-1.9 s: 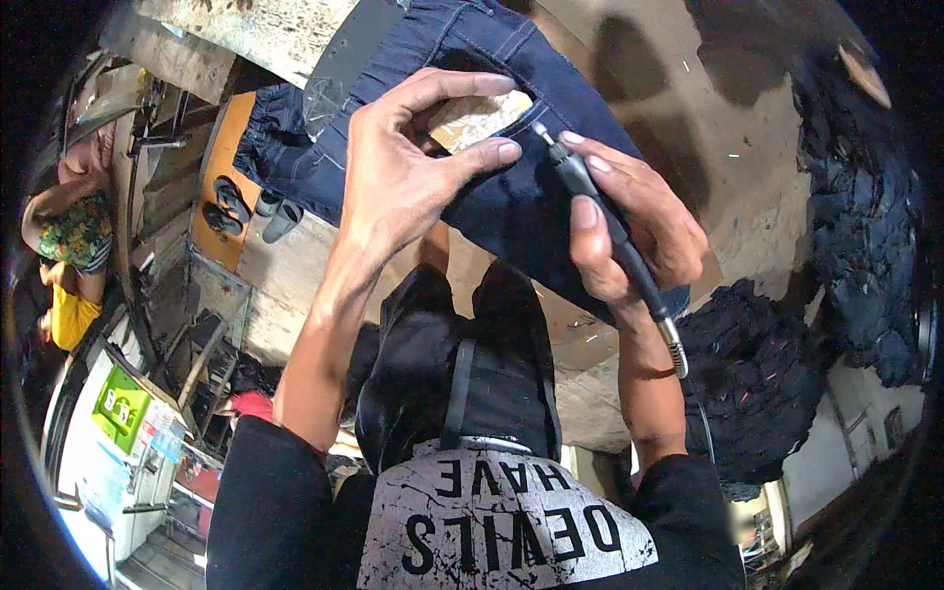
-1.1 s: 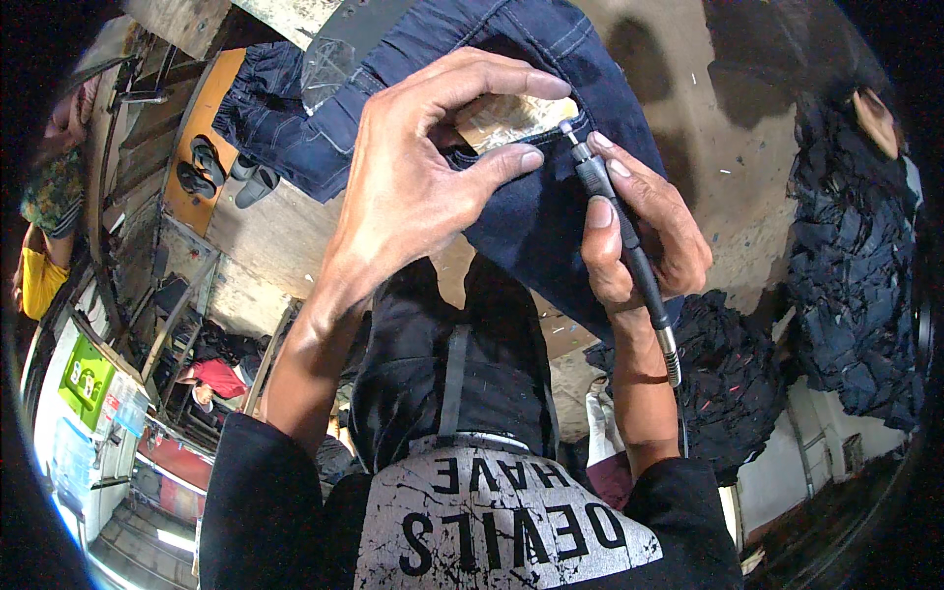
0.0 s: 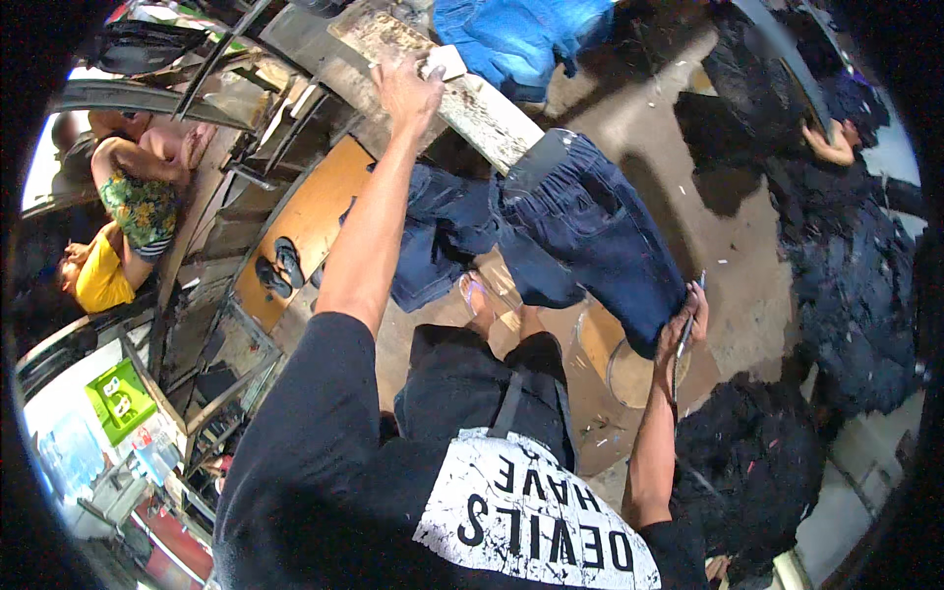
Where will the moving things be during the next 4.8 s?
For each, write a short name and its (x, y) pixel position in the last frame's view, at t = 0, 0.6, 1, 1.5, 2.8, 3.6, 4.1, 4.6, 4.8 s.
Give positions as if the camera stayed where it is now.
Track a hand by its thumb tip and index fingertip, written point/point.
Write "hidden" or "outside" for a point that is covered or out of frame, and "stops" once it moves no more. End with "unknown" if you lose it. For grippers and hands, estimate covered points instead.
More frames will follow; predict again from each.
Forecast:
black handheld rotary grinder: (689, 323) (648, 282) (692, 320) (671, 325) (671, 318) (666, 330) (688, 322) (663, 345) (658, 347)
dark blue denim shorts: (583, 236) (574, 214) (575, 239) (596, 255) (600, 257) (600, 257) (642, 274) (597, 275) (598, 276)
left hand: (440, 70)/(416, 55) (547, 165)/(562, 136) (657, 274)/(659, 239) (656, 214)/(651, 202) (661, 217)/(654, 203) (662, 217)/(654, 202) (633, 234)/(609, 213) (615, 315)/(601, 300) (616, 317)/(604, 309)
right hand: (700, 294)/(696, 282) (623, 265)/(635, 249) (688, 308)/(692, 288) (661, 318)/(660, 302) (662, 309)/(663, 294) (656, 321)/(654, 308) (682, 309)/(683, 297) (656, 332)/(655, 320) (650, 339)/(649, 325)

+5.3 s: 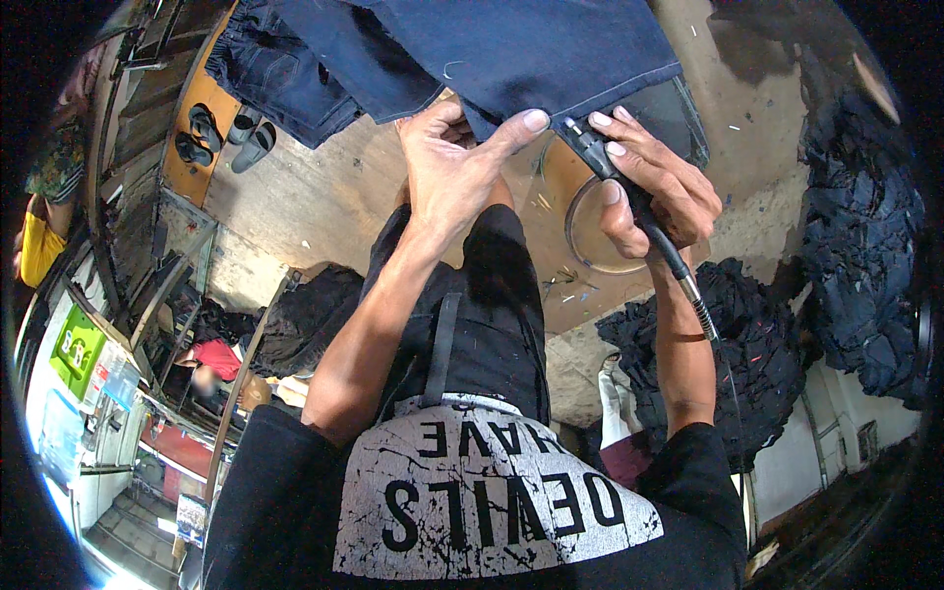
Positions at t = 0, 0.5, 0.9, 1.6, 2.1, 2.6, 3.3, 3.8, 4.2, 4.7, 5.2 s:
black handheld rotary grinder: (627, 195) (639, 187) (651, 185) (666, 173) (667, 173) (648, 182) (646, 161) (688, 158) (734, 226) (766, 138) (607, 80)
dark blue denim shorts: (501, 47) (505, 43) (498, 37) (491, 26) (492, 27) (483, 36) outside outside (544, 16) (562, 26) outside
left hand: (539, 121)/(518, 108) (537, 121)/(517, 115) (533, 121)/(513, 114) (528, 125)/(509, 116) (533, 124)/(513, 116) (534, 124)/(512, 111) (292, 26)/(279, 25) outside outside outside unknown
right hand: (611, 174)/(613, 145) (630, 166)/(630, 139) (641, 164)/(645, 136) (658, 150)/(667, 123) (663, 151)/(663, 125) (645, 161)/(640, 130) (587, 96)/(623, 70) (649, 76)/(712, 86) (728, 179)/(742, 181) (740, 77)/(756, 74) (531, 28)/(592, 12)

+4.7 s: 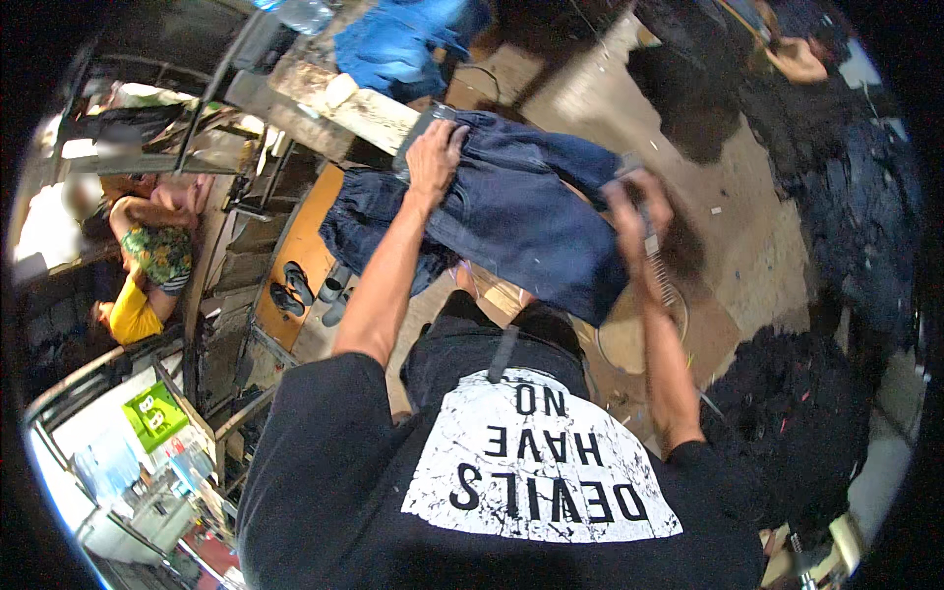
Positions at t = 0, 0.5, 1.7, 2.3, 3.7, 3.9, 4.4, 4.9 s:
black handheld rotary grinder: (642, 211) (551, 227) (529, 161) (527, 168) (485, 132) (495, 140) (461, 187) (458, 190)
small pale wooden block: (339, 90) (352, 88) (432, 161) (421, 145) (434, 151) (431, 159) stops
dark blue denim shorts: (524, 209) (472, 184) (484, 179) (468, 170) (471, 181) (470, 170) (452, 160) (444, 162)
left hand: (470, 129)/(456, 129) (352, 98)/(319, 103) (425, 151)/(424, 135) (412, 136)/(407, 127) (427, 145)/(429, 132) (425, 154)/(424, 142) stops
right hand: (613, 189)/(622, 181) (515, 213)/(536, 196) (503, 137)/(504, 136) (520, 159)/(523, 147) (450, 125)/(454, 112) (470, 130)/(471, 118) (455, 184)/(453, 172) (453, 188)/(450, 175)

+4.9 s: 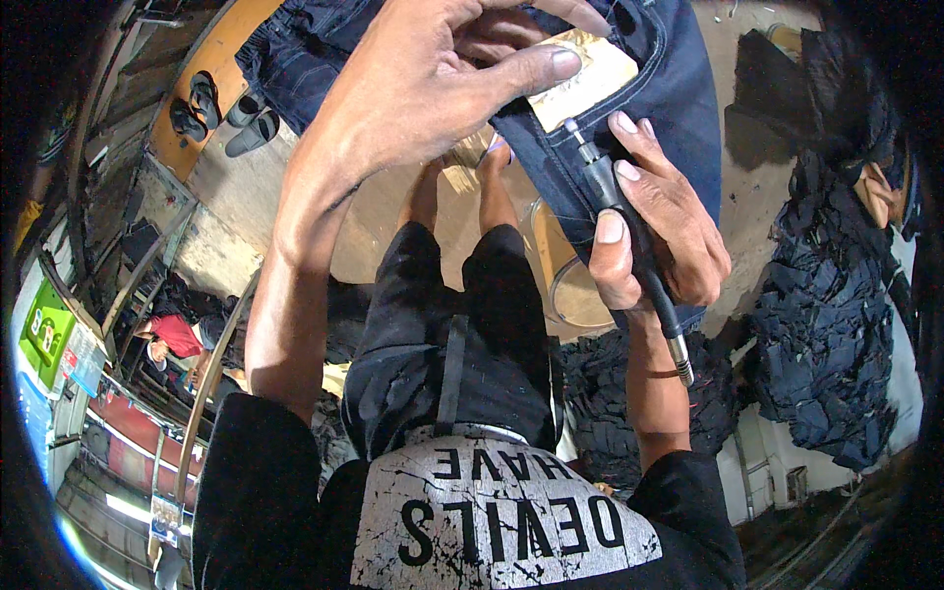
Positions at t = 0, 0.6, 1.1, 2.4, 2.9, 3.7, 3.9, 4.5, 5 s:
black handheld rotary grinder: (624, 221) (623, 220) (635, 217) (675, 189) (678, 188) (721, 154) stops
small pale wooden block: (580, 80) (580, 80) (580, 80) (585, 66) (586, 66) (592, 41) (587, 43) stops
dark blue denim shorts: (634, 125) (633, 123) (636, 120) (621, 143) (621, 143) (645, 135) (644, 134) (640, 143) (639, 145)
left hand: (593, 64)/(596, 35) (589, 62)/(595, 34) (590, 61)/(597, 30) (607, 130)/(608, 44) (617, 127)/(616, 41) (638, 93)/outside (622, 102)/(602, 6) (639, 112)/outside (623, 90)/outside
right hand: (613, 198)/(622, 160) (611, 197)/(623, 160) (643, 204)/(649, 156) (665, 166)/(673, 130) (666, 168)/(676, 130) (715, 139)/(720, 104) (711, 140)/(716, 106) (700, 131)/(707, 102) (701, 135)/(707, 101)

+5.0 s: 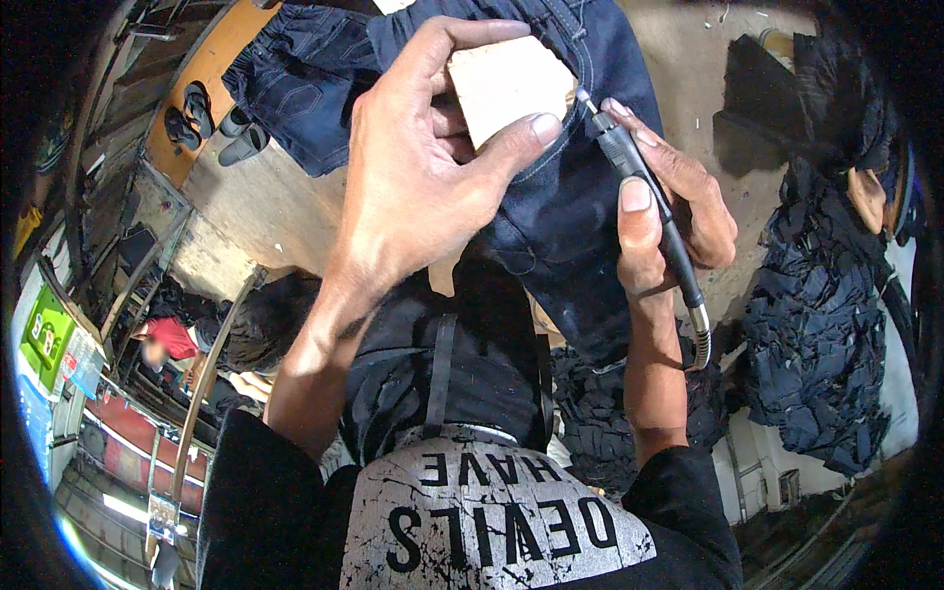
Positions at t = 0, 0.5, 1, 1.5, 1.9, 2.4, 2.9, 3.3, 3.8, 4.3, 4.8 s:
black handheld rotary grinder: (646, 189) (642, 186) (640, 192) (739, 181) (716, 237) (609, 405) (604, 344) (632, 339) (612, 370) (589, 372) (593, 369)
small pale wooden block: (510, 91) (513, 93) (516, 94) (510, 99) outside hidden hidden hidden hidden hidden hidden
dark blue denim shorts: (563, 189) (564, 187) (565, 184) (580, 165) (536, 145) (573, 165) (545, 175) (549, 212) (568, 233) (564, 239) (567, 253)
right hand: (631, 174)/(640, 136) (629, 178)/(635, 137) (633, 190)/(637, 148) (759, 194)/(760, 132) (748, 238)/(718, 172) (633, 388)/(637, 358) (588, 303)/(618, 295) (617, 314)/(633, 299) (604, 353)/(618, 342) (581, 354)/(587, 346) (587, 351)/(594, 341)

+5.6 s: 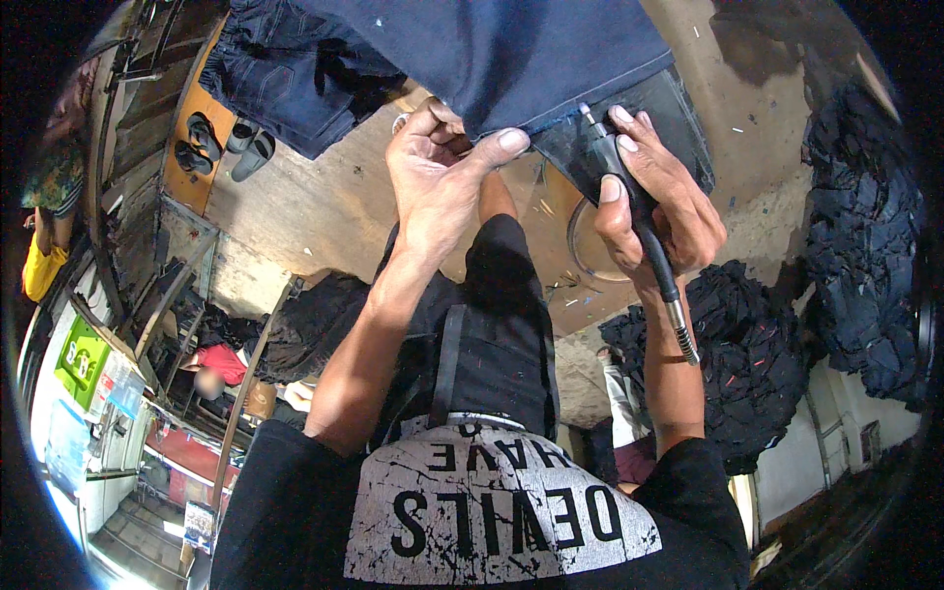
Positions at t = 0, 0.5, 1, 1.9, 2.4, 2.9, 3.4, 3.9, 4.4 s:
black handheld rotary grinder: (627, 192) (626, 196) (627, 191) (652, 175) (663, 167) (669, 162) (663, 163) (642, 181) (714, 224)
dark blue denim shorts: (501, 52) (496, 45) (495, 47) (480, 43) (470, 30) (472, 31) (476, 35) (479, 35) outside
left hand: (518, 138)/(484, 118) (493, 128)/(464, 112) (493, 129)/(467, 109) (490, 130)/(461, 110) (490, 132)/(464, 103) (489, 131)/(463, 103) (487, 129)/(462, 105) (492, 130)/(466, 113) (368, 85)/(369, 60)
right hand: (613, 173)/(622, 140) (610, 174)/(612, 149) (611, 171)/(615, 140) (640, 157)/(653, 122) (658, 149)/(667, 117) (667, 147)/(676, 115) (658, 145)/(672, 112) (633, 162)/(640, 126) (686, 204)/(677, 150)

